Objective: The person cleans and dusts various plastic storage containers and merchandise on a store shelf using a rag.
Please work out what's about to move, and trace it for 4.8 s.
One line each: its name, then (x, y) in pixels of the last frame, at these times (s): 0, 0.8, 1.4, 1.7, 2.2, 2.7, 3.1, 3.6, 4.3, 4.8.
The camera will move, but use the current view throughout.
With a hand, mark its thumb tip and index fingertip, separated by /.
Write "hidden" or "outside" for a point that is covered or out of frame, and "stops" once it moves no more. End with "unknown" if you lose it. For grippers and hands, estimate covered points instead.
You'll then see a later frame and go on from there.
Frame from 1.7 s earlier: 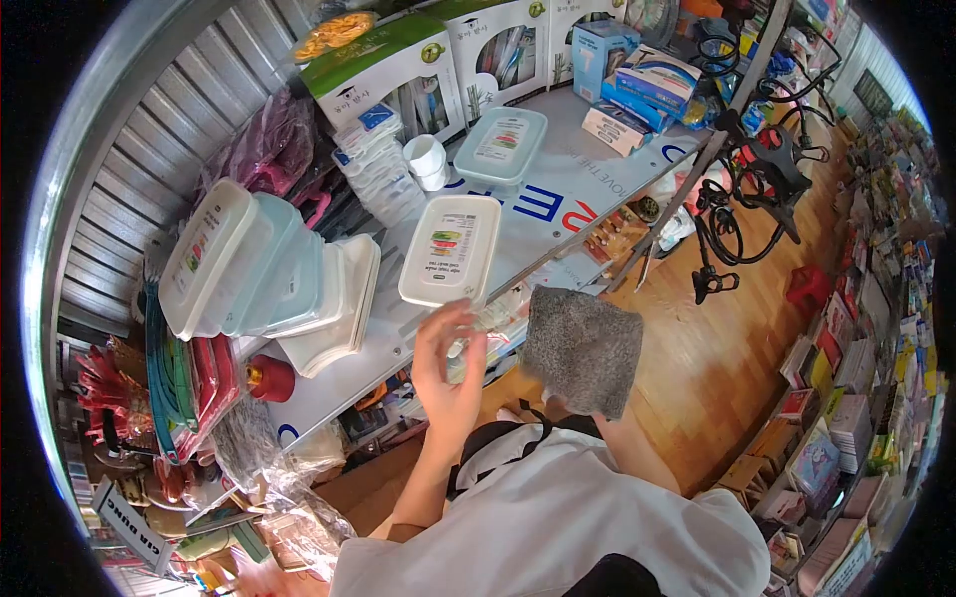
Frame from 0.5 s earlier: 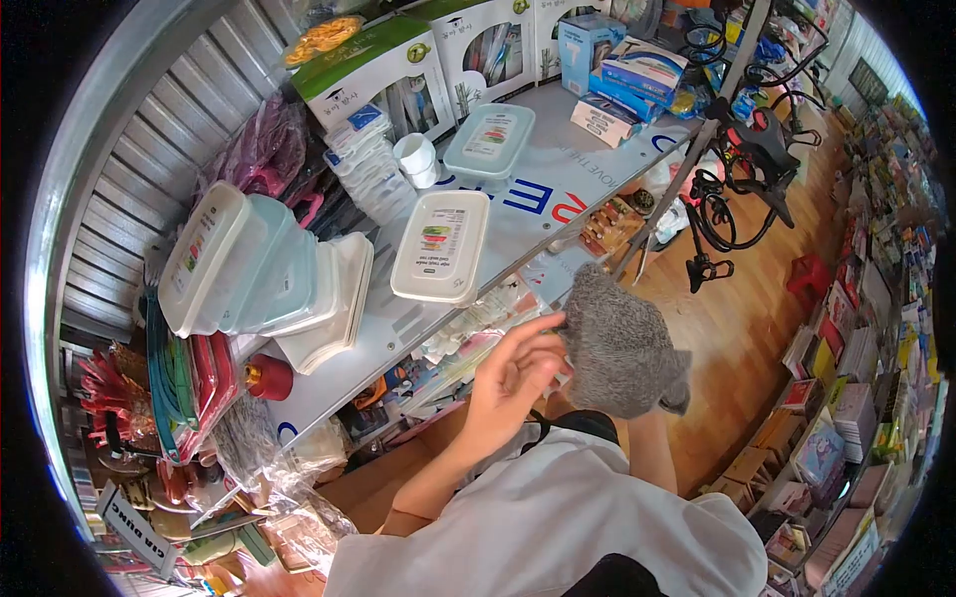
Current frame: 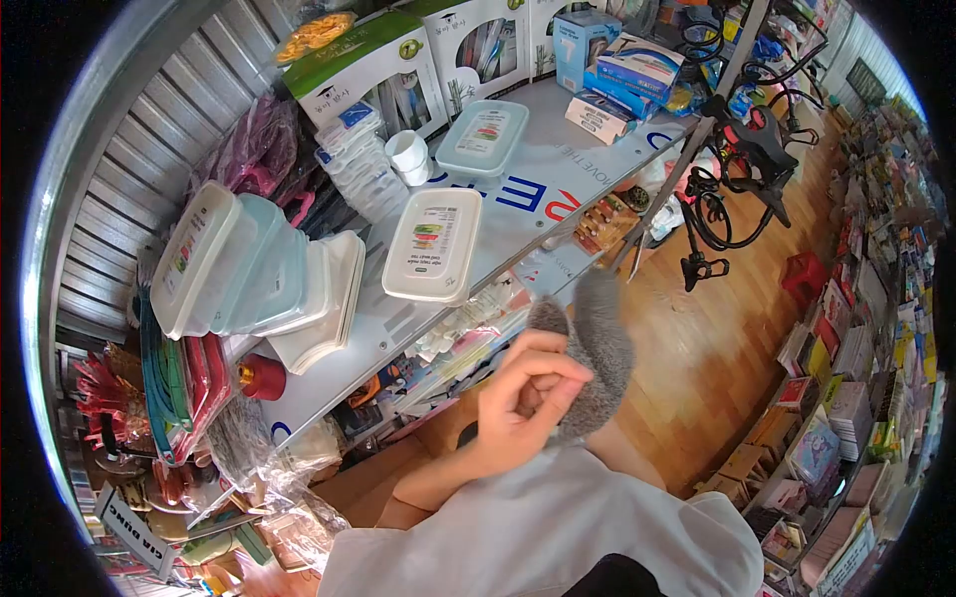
gray cleaning rag: (595, 355) (619, 293) (467, 278) (479, 260) (461, 269) (456, 263) (521, 248) (503, 300) (497, 336) (504, 264)
white-lidded plastic container: (433, 245) (433, 245) (462, 301) (461, 299) (457, 310) (463, 303) (458, 296) (456, 278) (440, 285) (445, 287)
left hand: (573, 386)/(580, 367) (479, 304)/(364, 278) (460, 339)/(379, 284) (467, 339)/(362, 288) (470, 353)/(366, 288) (469, 346)/(378, 279) (424, 334)/(376, 275) (478, 357)/(399, 312) (453, 360)/(418, 333) (483, 368)/(407, 332)
right hand: (552, 364)/(533, 345) (599, 298)/(611, 270) (426, 327)/(409, 261) (464, 279)/(458, 213) (452, 287)/(445, 243) (457, 268)/(443, 230) (532, 294)/(538, 255) (454, 378)/(452, 326) (457, 345)/(451, 317) (455, 339)/(447, 308)

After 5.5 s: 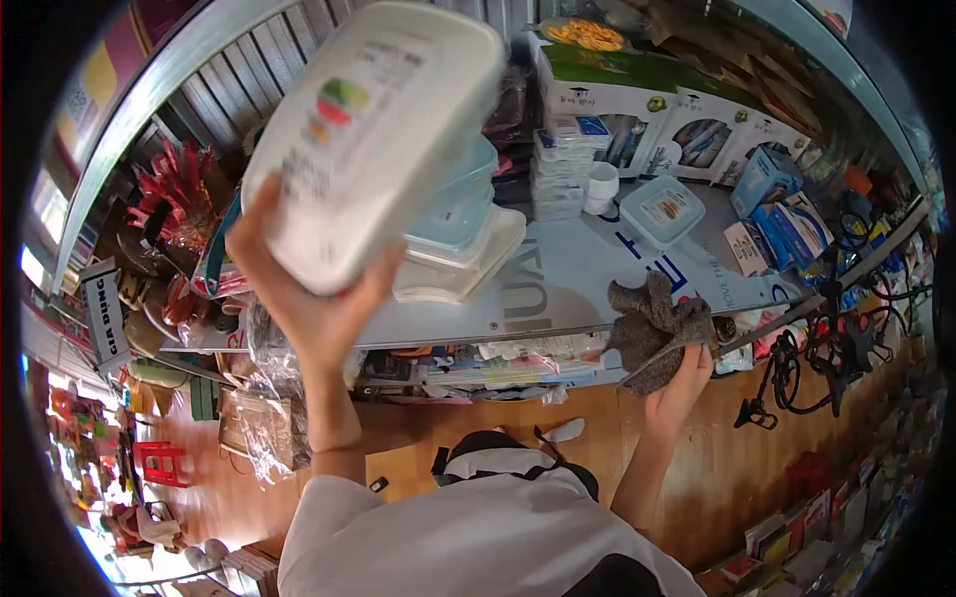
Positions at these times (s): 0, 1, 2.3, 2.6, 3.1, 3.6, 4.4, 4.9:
gray cleaning rag: (657, 331) (680, 408) (647, 368) (647, 343) (632, 378) (623, 388) (641, 369) (663, 378)
white-lidded plastic container: (373, 142) (383, 103) stops
blue-lidded plastic container: (662, 212) (662, 212) (617, 374) (634, 392) (609, 379) (595, 401) (597, 352) (618, 346)
left hand: (396, 242)/(268, 183) (671, 261)/(635, 187) (612, 425)/(611, 358) (624, 442)/(635, 382) (610, 442)/(599, 366) (602, 400)/(588, 316) (582, 346)/(547, 287) (621, 403)/(570, 357)
right hand: (694, 332)/(683, 321) (707, 418)/(700, 407) (613, 385)/(638, 324) (630, 386)/(635, 350) (656, 363)/(651, 316) (652, 389)/(628, 377) (669, 368)/(642, 355) (677, 400)/(668, 370)

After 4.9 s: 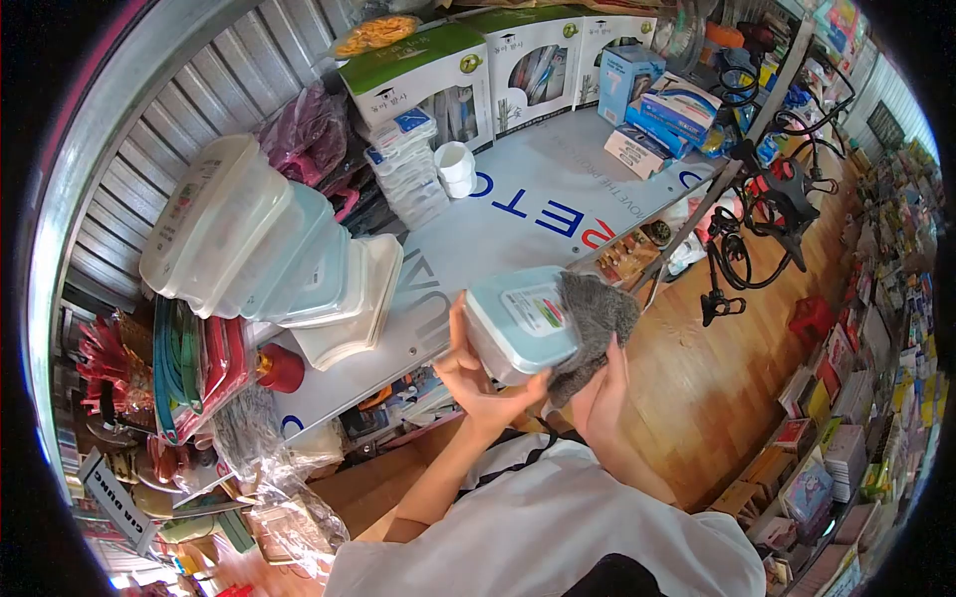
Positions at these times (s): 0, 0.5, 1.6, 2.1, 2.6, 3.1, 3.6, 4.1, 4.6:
gray cleaning rag: (596, 322) (584, 333) (547, 326) (533, 393) (560, 289) (534, 397) (558, 167) (582, 213) (556, 166)
blue-lidded plastic container: (523, 321) (575, 400) (522, 378) (476, 320) (532, 383) (426, 378) (439, 392) stops
left hand: (552, 374)/(476, 356) (552, 438)/(524, 320) (461, 324)/(476, 307) (385, 328)/(398, 292) (462, 316)/(495, 302) (363, 333)/(397, 326) (383, 330)/(413, 329) stops
right hand: (620, 338)/(599, 312) (609, 318)/(594, 304) (576, 315)/(549, 305) (570, 368)/(541, 351) (551, 308)/(517, 290) (581, 364)/(554, 355) (543, 156)/(548, 137) (558, 224)/(546, 202) (516, 167)/(506, 147)

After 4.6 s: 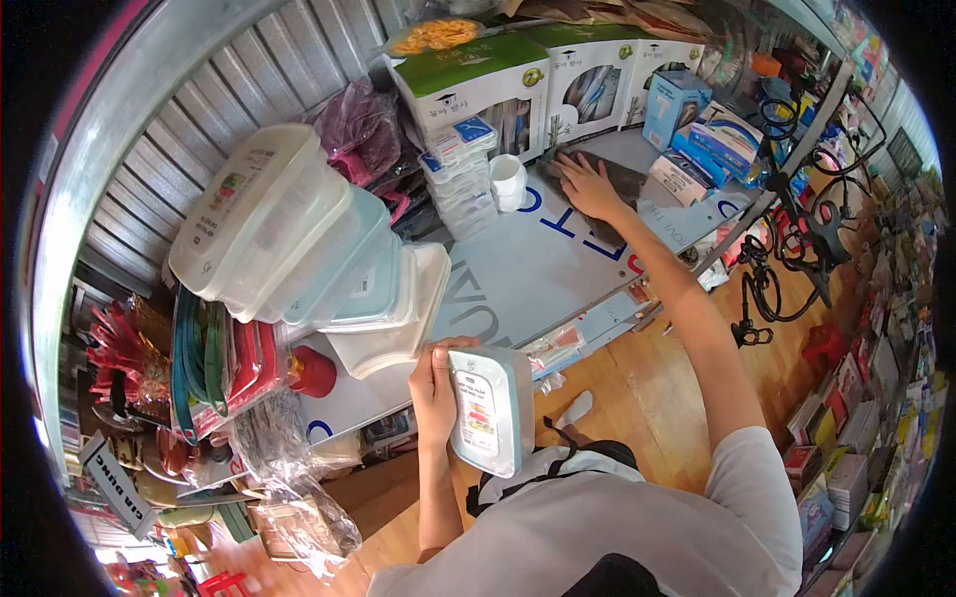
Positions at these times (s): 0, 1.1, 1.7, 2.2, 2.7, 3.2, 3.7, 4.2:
gray cleaning rag: (602, 187) (631, 305) (622, 205) (627, 188) (693, 276) (561, 249) (591, 325) (613, 461)
blue-lidded plastic container: (488, 409) (491, 432) (496, 439) (498, 433) (499, 420) (491, 431) (496, 430) (625, 386)
left hand: (438, 346)/(464, 344) (441, 353)/(465, 351) (444, 356)/(469, 354) (443, 357)/(468, 355) (446, 358)/(469, 356) (446, 359)/(470, 356) (447, 358)/(470, 355) (564, 317)/(574, 300)
right hand: (562, 184)/(553, 162) (644, 327)/(619, 315) (622, 158)/(618, 134) (607, 174)/(619, 156) (696, 249)/(693, 234) (519, 254)/(506, 229) (600, 337)/(578, 335) (599, 432)/(602, 392)

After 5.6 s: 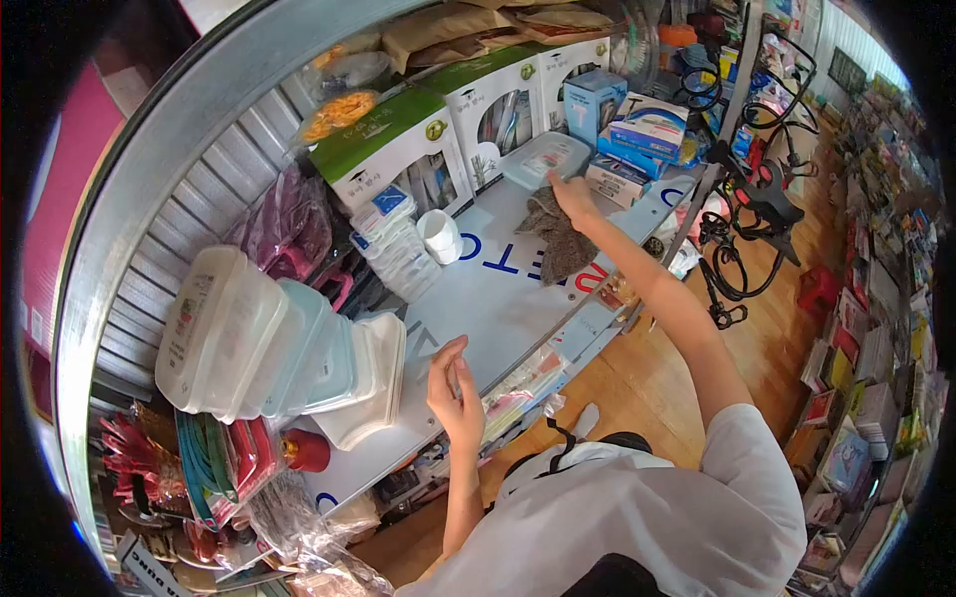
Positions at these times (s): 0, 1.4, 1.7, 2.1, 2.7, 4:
gray cleaning rag: (557, 236) (590, 405) (611, 417) (620, 410) (661, 424) (589, 444)
white-lidded plastic container: (206, 328) (208, 328) (207, 310) (558, 176) (552, 141) (555, 138)
white-lidded plastic container: (246, 343) (246, 343) (246, 343) (246, 343) (246, 343) (278, 282)
left hand: (460, 361)/(460, 345) (229, 367)/(190, 365) (241, 384)/(212, 390) (552, 211)/(542, 193) (569, 158)/(561, 151) (294, 355)/(264, 328)
right hand: (546, 171)/(561, 187) (568, 352)/(568, 367) (603, 361)/(594, 375) (618, 355)/(606, 368) (671, 374)/(658, 386) (552, 418)/(549, 417)

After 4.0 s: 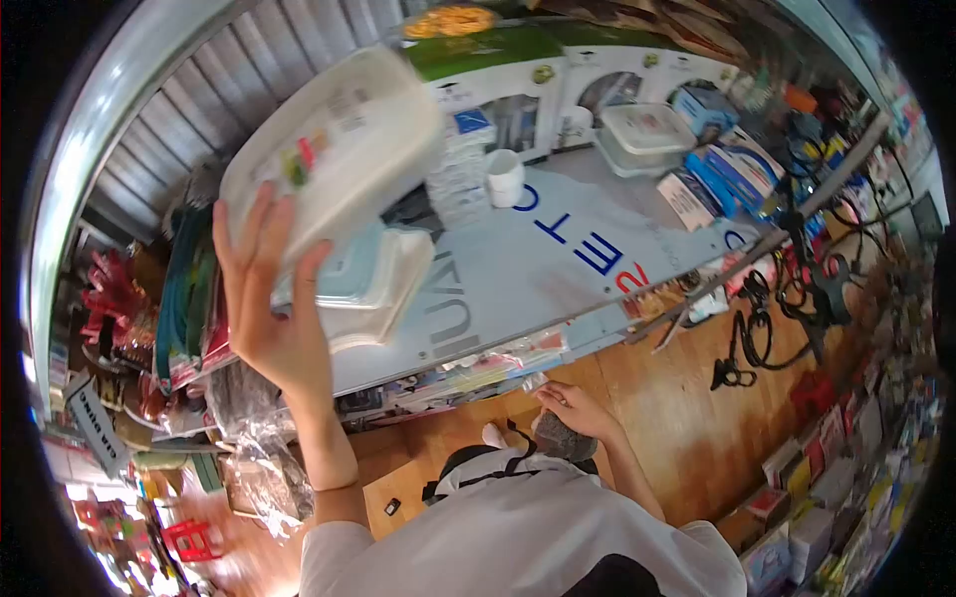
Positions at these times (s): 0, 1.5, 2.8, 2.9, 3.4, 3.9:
gray cleaning rag: (563, 437) (620, 454) (567, 438) (568, 440) (580, 438) (587, 427)
white-lidded plastic container: (332, 157) (671, 114) (659, 111) stops
blue-lidded plastic container: (314, 233) (314, 233) (306, 222) (339, 198) (589, 201) (573, 188)
left hand: (319, 241)/(299, 199) (671, 136)/(663, 112) (306, 283)/(295, 248) (329, 279)/(316, 241) (578, 240)/(582, 210) (565, 228)/(567, 201)
right hand: (540, 398)/(536, 396) (626, 418)/(617, 418) (532, 411)/(532, 408) (538, 412)/(539, 408) (564, 403)/(561, 400) (568, 390)/(564, 385)

